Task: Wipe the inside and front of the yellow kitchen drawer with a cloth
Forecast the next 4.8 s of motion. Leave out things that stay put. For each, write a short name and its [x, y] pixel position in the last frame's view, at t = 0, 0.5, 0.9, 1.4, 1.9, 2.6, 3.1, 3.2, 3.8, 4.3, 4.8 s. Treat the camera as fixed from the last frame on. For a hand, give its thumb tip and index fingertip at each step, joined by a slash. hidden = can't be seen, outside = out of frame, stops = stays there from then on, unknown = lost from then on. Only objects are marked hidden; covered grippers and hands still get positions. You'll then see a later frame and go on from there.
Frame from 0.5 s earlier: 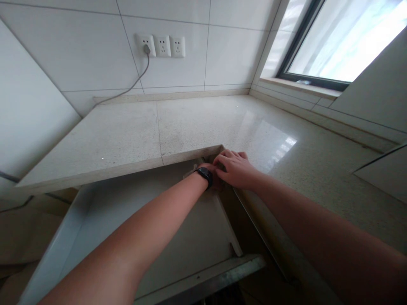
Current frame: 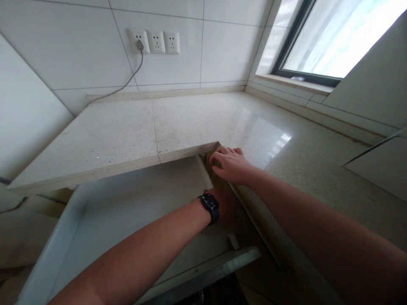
leopard-patterned cloth: [240, 218] [243, 231] [245, 236] [144, 295] outside [188, 285] outside outside outside [168, 287] [151, 294]
left hand: [241, 231]/[235, 211] [248, 245]/[245, 223] [249, 255]/[250, 227] outside/[150, 279] outside outside/[191, 273] outside/[99, 297] outside/[69, 304] outside outside/[170, 272] outside/[150, 278]

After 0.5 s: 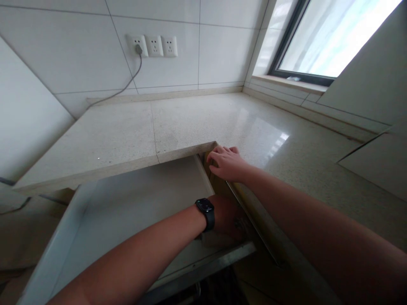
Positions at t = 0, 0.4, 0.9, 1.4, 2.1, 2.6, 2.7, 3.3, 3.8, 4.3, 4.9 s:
leopard-patterned cloth: [239, 227] [240, 231] [143, 286] outside [185, 275] [101, 304] outside outside [166, 278] [150, 284] outside
left hand: [244, 239]/[242, 219] [244, 248]/[246, 222] outside/[149, 271] outside outside/[188, 264] outside/[101, 287] outside/[73, 294] outside/[51, 301] outside/[168, 264] outside/[148, 270] outside

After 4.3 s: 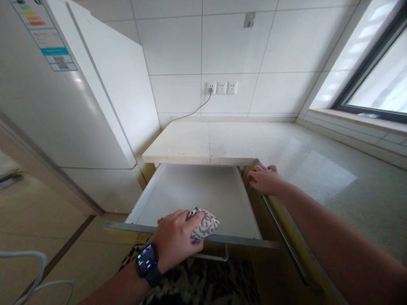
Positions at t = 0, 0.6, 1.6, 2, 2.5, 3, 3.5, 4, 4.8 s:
leopard-patterned cloth: [203, 224] [130, 204] [220, 227] [119, 218] [123, 203] [126, 207] [142, 191] [144, 191] [146, 185]
left hand: [198, 237]/[203, 216] [134, 208]/[131, 198] [217, 242]/[221, 219] [120, 224]/[118, 207] [124, 207]/[122, 195] [127, 211]/[127, 199] [144, 194]/[144, 186] [146, 195]/[146, 189] [150, 188]/[149, 181]
right hand: [251, 182]/[250, 179] [252, 183]/[251, 181] [250, 182]/[249, 180] [238, 186]/[237, 183] [222, 254]/[206, 224] [226, 255]/[209, 225] [226, 256]/[210, 227] [226, 257]/[211, 228] [225, 256]/[211, 230]

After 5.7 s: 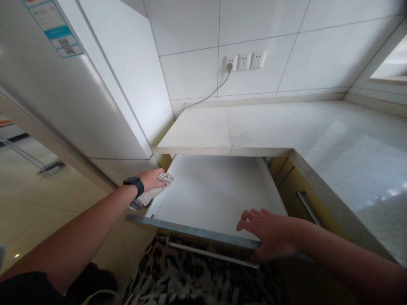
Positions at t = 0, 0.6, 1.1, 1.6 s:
leopard-patterned cloth: [162, 180] [171, 164] [165, 173] [154, 194]
left hand: [166, 184]/[164, 177] [174, 167]/[170, 162] [169, 175]/[165, 171] [157, 198]/[156, 189]

